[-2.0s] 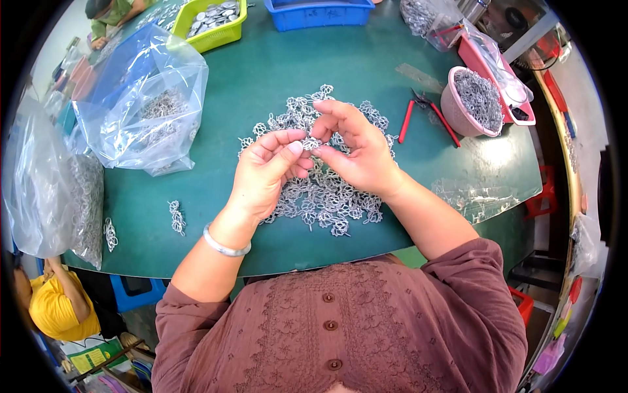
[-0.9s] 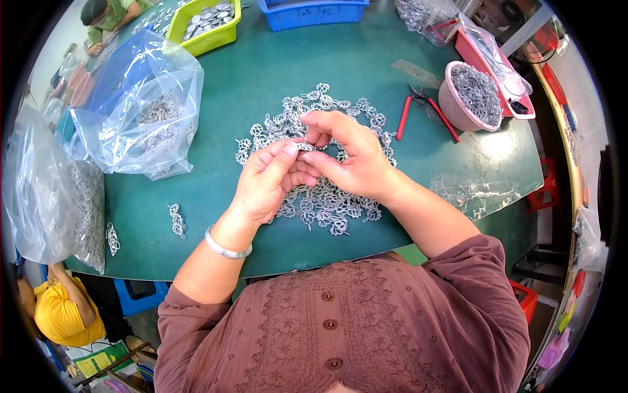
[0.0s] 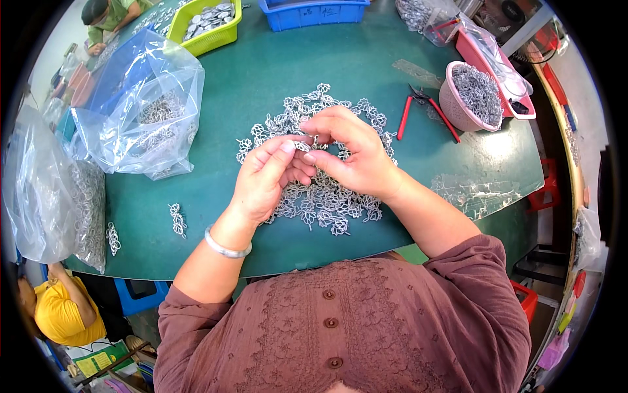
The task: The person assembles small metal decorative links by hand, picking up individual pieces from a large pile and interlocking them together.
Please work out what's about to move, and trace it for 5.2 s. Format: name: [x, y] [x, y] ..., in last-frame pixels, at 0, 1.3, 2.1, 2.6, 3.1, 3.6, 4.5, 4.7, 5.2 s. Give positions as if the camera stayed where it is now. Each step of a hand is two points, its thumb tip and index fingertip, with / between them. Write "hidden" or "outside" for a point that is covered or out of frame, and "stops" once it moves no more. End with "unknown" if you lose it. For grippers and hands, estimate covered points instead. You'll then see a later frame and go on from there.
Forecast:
silver filigree metal link: [302, 146] [341, 111] [303, 142] [307, 144] hidden hidden hidden hidden hidden
silver filigree metal link: hidden hidden hidden hidden hidden [301, 139] [306, 147] stops
left hand: [287, 142]/[308, 141] [282, 138]/[295, 133] [296, 148]/[300, 139] [296, 149]/[299, 137] [277, 135]/[284, 128] [285, 141]/[290, 134] [302, 158]/[302, 134] [305, 158]/[303, 134] [307, 162]/[305, 138]
right hand: [314, 152]/[305, 127] [344, 109]/[333, 100] [318, 143]/[318, 136] [317, 142]/[314, 131] [319, 148]/[317, 142] [317, 142]/[316, 138] stops

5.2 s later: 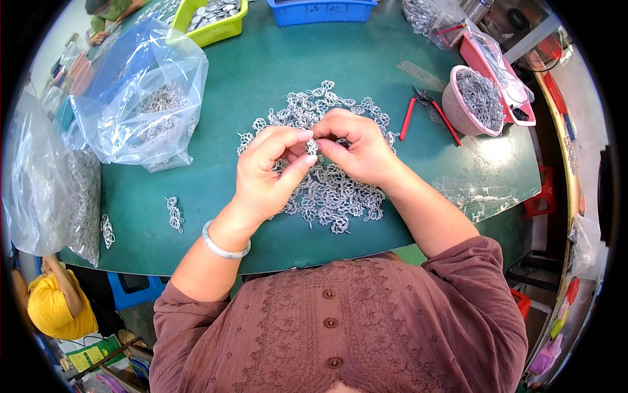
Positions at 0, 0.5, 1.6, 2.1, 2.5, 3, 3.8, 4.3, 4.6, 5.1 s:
silver filigree metal link: [312, 147] [274, 130] hidden hidden hidden hidden hidden hidden hidden hidden
left hand: [311, 159]/[310, 134] [269, 128]/[277, 116] [305, 154]/[305, 140] [306, 154]/[303, 138] [304, 153]/[303, 136] [304, 154]/[300, 139] [301, 156]/[295, 153] [306, 157]/[301, 148] stops
right hand: [320, 142]/[316, 136] [321, 158]/[321, 151] [321, 148]/[312, 133] [322, 147]/[310, 133] [320, 152]/[306, 133] [318, 152]/[308, 132] [318, 149]/[315, 141] [319, 149]/[315, 143] [324, 142]/[319, 133] [319, 143]/[309, 136]

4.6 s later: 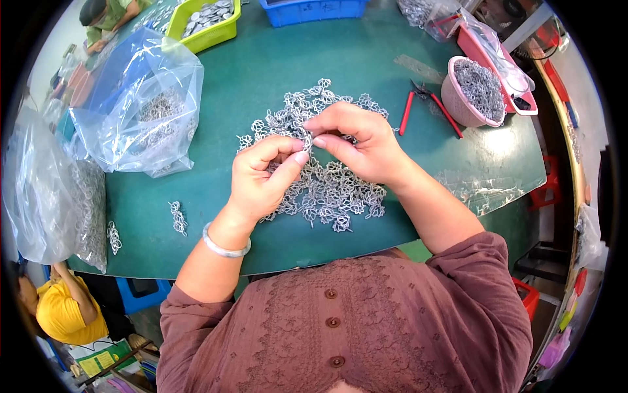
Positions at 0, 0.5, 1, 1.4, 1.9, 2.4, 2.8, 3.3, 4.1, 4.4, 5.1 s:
silver filigree metal link: [307, 142] [300, 142] [301, 142] [341, 105] hidden hidden hidden hidden hidden hidden hidden
silver filigree metal link: hidden hidden hidden hidden hidden [304, 137] [305, 142] [308, 144] [261, 149] hidden hidden
silver filigree metal link: hidden hidden hidden hidden hidden hidden hidden hidden hidden [298, 133] [330, 112]
left hand: [302, 160]/[302, 148] [303, 157]/[300, 152] [301, 153]/[299, 151] [259, 125]/[271, 123] [268, 128]/[275, 124] [288, 140]/[295, 138] [295, 146]/[299, 146] [302, 154]/[302, 151] [252, 124]/[261, 121] [278, 128]/[287, 130] [274, 128]/[279, 121]
right hand: [321, 141]/[315, 132] [316, 142]/[305, 135] [314, 152]/[301, 131] [341, 106]/[324, 95] [315, 149]/[313, 142] [316, 135]/[311, 137] [312, 141]/[302, 137] [312, 141]/[297, 132] [317, 133]/[317, 131] [319, 132]/[316, 125] [349, 95]/[317, 97]

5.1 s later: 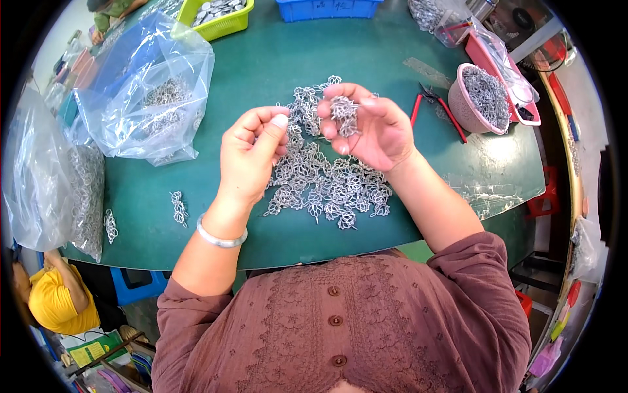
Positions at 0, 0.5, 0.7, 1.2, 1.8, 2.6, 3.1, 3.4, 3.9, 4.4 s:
silver filigree metal link: hidden hidden [309, 144] [307, 130] [309, 129] [307, 127] [289, 121] [267, 137] hidden hidden
left hand: [284, 120]/[289, 114] [274, 115]/[282, 112] [279, 118]/[285, 113] [296, 131]/[299, 126] [299, 134]/[298, 125] [307, 134]/[307, 119] [283, 122]/[292, 117] [249, 110]/[273, 110] [281, 119]/[289, 127] [294, 129]/[298, 127]
right hand: [363, 92]/[330, 92] [311, 146]/[302, 137] [316, 143]/[310, 136] [320, 139]/[312, 116] [318, 134]/[307, 129] [315, 143]/[317, 125] [323, 124]/[321, 116] [317, 128]/[317, 116] [321, 129]/[319, 121] [320, 137]/[318, 123]

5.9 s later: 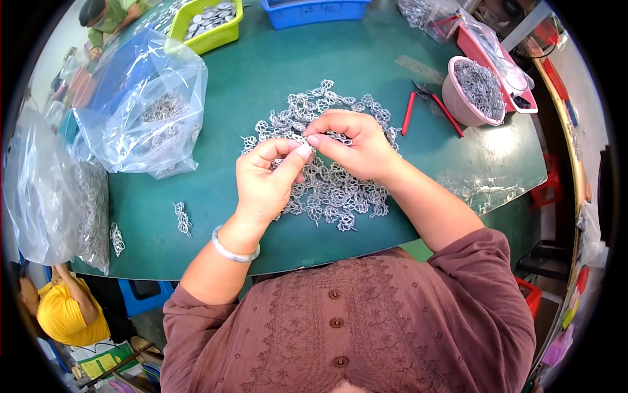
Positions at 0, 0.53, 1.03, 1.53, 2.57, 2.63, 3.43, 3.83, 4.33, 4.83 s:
silver filigree metal link: [305, 143] [328, 117] hidden hidden hidden hidden hidden hidden hidden hidden
left hand: [305, 152]/[306, 150] [275, 133]/[278, 133] [266, 125]/[270, 127] [274, 128]/[277, 129] [299, 142]/[301, 137] [300, 143]/[302, 137] [303, 145]/[306, 144] [298, 142]/[307, 146] [298, 143]/[311, 146] [303, 145]/[315, 144]
right hand: [314, 142]/[309, 136] [339, 113]/[325, 110] [308, 130]/[307, 118] [309, 133]/[308, 125] [323, 142]/[318, 131] [323, 143]/[318, 133] [323, 139]/[316, 136] [322, 141]/[317, 139] [322, 145]/[321, 145] [323, 153]/[321, 150]

